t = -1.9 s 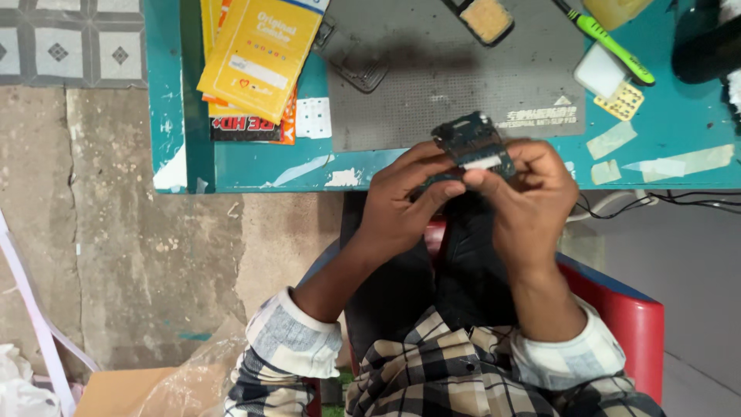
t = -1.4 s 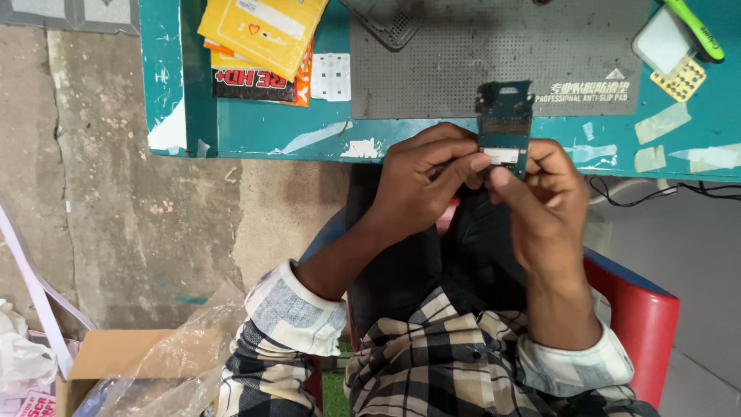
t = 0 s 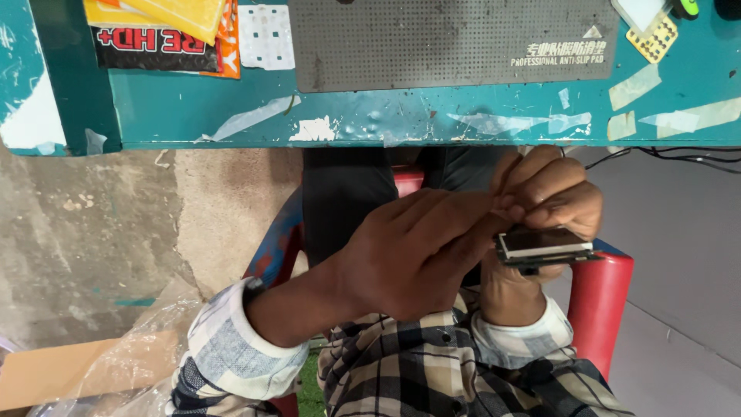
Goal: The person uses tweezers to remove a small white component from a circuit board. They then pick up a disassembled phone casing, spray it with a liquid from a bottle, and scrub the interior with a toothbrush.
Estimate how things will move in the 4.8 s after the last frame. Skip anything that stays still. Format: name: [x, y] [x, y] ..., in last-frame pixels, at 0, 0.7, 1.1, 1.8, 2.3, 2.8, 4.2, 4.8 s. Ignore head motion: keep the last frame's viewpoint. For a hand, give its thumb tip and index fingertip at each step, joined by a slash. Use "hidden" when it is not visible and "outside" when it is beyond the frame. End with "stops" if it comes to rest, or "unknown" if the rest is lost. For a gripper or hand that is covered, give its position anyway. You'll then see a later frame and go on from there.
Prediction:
green phone circuit board: [546, 249] [561, 240] [558, 246] [560, 248] [554, 228] [528, 188] [506, 197] [487, 215]
left hand: [482, 234]/[501, 213] [488, 244]/[501, 209] [481, 242]/[501, 209] [491, 246]/[501, 217] [479, 235]/[494, 203] [471, 221]/[484, 200] [495, 279]/[484, 213] [503, 282]/[485, 210]
right hand: [545, 240]/[538, 217] [543, 236]/[533, 213] [533, 244]/[536, 217] [542, 248]/[552, 224] [543, 237]/[531, 207] [531, 211]/[513, 197] [474, 277]/[512, 233] [468, 267]/[502, 230]

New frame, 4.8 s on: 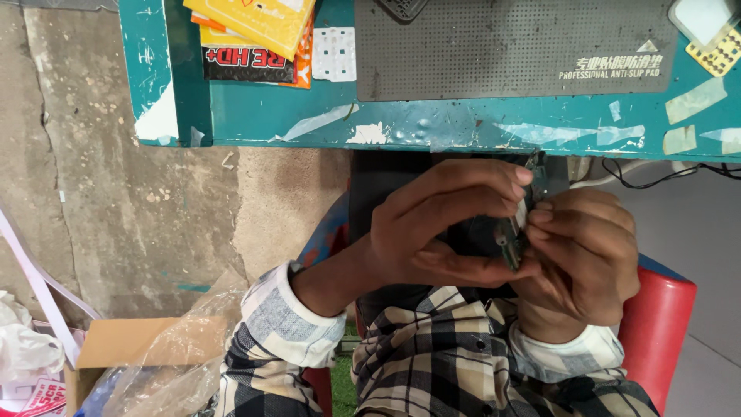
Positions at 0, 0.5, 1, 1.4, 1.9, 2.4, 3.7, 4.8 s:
green phone circuit board: [521, 212] [511, 207] [496, 186] [484, 158] [450, 160] [454, 167] [458, 172] [461, 165]
small white-backed phone screen: [703, 19] [703, 19] [703, 19] [703, 19] [703, 19] [703, 19] outside outside
left hand: [534, 276]/[517, 202] [504, 240]/[512, 177] [495, 223]/[499, 158] [468, 173]/[474, 116] [418, 118]/[471, 130] [434, 135]/[470, 139] [436, 135]/[474, 148] [440, 132]/[476, 140]
right hand: [501, 259]/[537, 229] [498, 220]/[530, 165] [484, 212]/[510, 161] [485, 200]/[531, 126] outside outside outside outside

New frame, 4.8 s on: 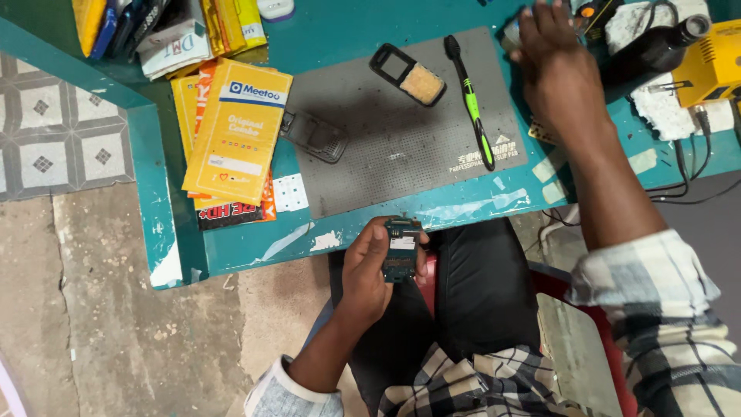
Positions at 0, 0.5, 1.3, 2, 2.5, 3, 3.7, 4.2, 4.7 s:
green phone circuit board: [401, 249] [411, 247] [423, 240] [431, 243] [441, 255] [438, 255] [446, 264] [464, 276] [482, 285]
metal tweezers: hidden hidden [535, 201] [535, 239] [532, 229] [534, 228] [526, 234] [518, 225] [549, 245]
left hand: [376, 229]/[408, 228] [388, 228]/[420, 225] [404, 231]/[431, 215] [417, 257]/[436, 236] [426, 266]/[446, 243] [422, 247]/[448, 238] [427, 244]/[459, 225] [444, 259]/[473, 241] [465, 284]/[487, 268]

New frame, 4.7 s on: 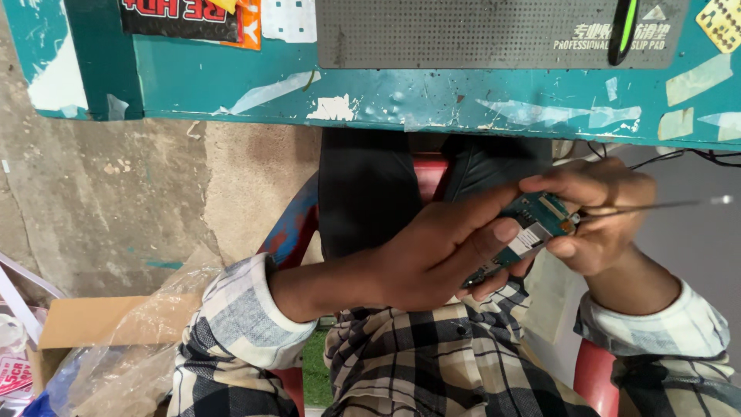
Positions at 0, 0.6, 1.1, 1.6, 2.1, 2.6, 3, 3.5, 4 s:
green phone circuit board: [523, 235] [537, 229] [488, 178] [475, 161] [476, 160] [473, 158] [476, 159] [483, 168] [486, 197]
metal tweezers: [643, 208] [646, 209] [654, 234] [622, 187] [617, 192] [615, 173] [605, 157] [626, 185] [618, 216]
left hand: [512, 234]/[543, 217] [514, 255]/[522, 185] [475, 201]/[495, 134] [466, 179]/[482, 118] [472, 191]/[488, 133] [469, 188]/[487, 136] [472, 188]/[494, 136] [470, 196]/[497, 154] [471, 210]/[505, 181]
right hand: [553, 242]/[538, 179] [575, 220]/[608, 200] outside/[676, 204] [638, 192]/[649, 196] [619, 186]/[658, 181] [615, 169]/[643, 163] [616, 150]/[634, 157] [671, 189]/[680, 180] [653, 228]/[686, 222]

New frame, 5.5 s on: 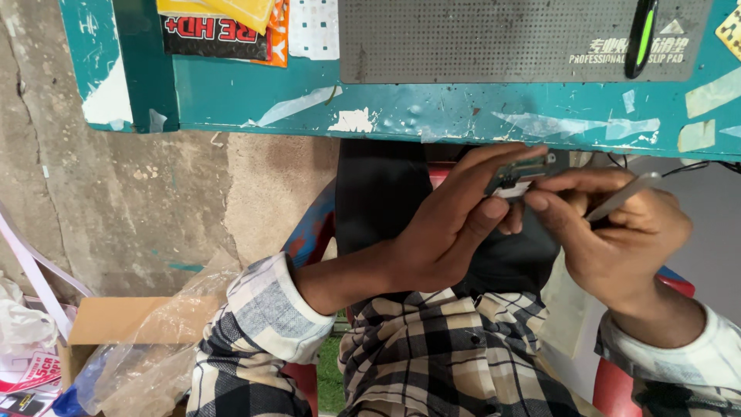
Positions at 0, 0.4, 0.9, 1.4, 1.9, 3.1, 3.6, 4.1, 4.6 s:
green phone circuit board: [516, 181] [516, 186] [517, 169] [537, 89] [531, 90] [535, 89] [537, 89] [542, 89] [548, 95]
metal tweezers: [616, 200] [617, 195] [612, 174] [634, 63] [634, 70] [627, 78] [630, 81] [630, 91] [645, 93]
left hand: [496, 206]/[528, 160] [494, 188]/[528, 147] [500, 158]/[540, 133] [529, 66]/[570, 40] [513, 73]/[555, 42] [514, 76]/[554, 45] [518, 83]/[555, 41] [520, 91]/[557, 47] [526, 99]/[561, 58]
right hand: [538, 190]/[556, 175] [545, 176]/[561, 146] [548, 172]/[570, 126] [566, 85]/[593, 53] [562, 91]/[584, 63] [560, 94]/[594, 51] [558, 99]/[587, 70] [560, 104]/[593, 51] [572, 108]/[598, 85]

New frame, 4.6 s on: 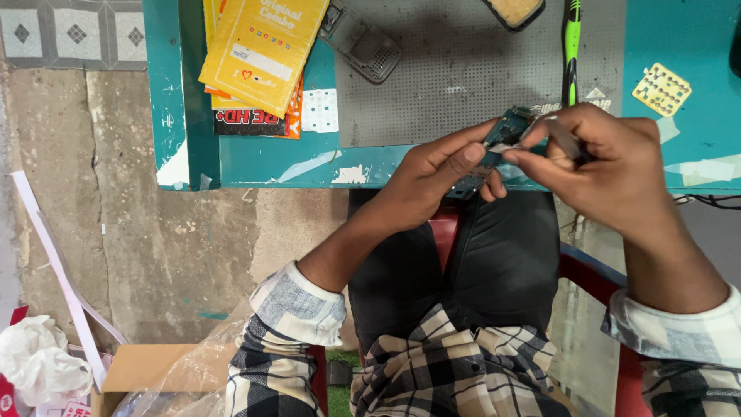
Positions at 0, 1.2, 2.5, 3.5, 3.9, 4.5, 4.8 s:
metal tweezers: [567, 144] [572, 147] [566, 165] [572, 163] [566, 158] [567, 149] [571, 156]
left hand: [474, 152]/[504, 121] [487, 172]/[508, 127] [490, 168]/[506, 134] [481, 161]/[498, 138] [478, 156]/[500, 143] [478, 170]/[496, 152] [462, 168]/[491, 151]
right hand: [515, 157]/[531, 139] [520, 139]/[533, 133] [520, 142]/[537, 141] [503, 150]/[537, 130] [507, 148]/[537, 128] [504, 157]/[516, 141] [509, 162]/[516, 146]

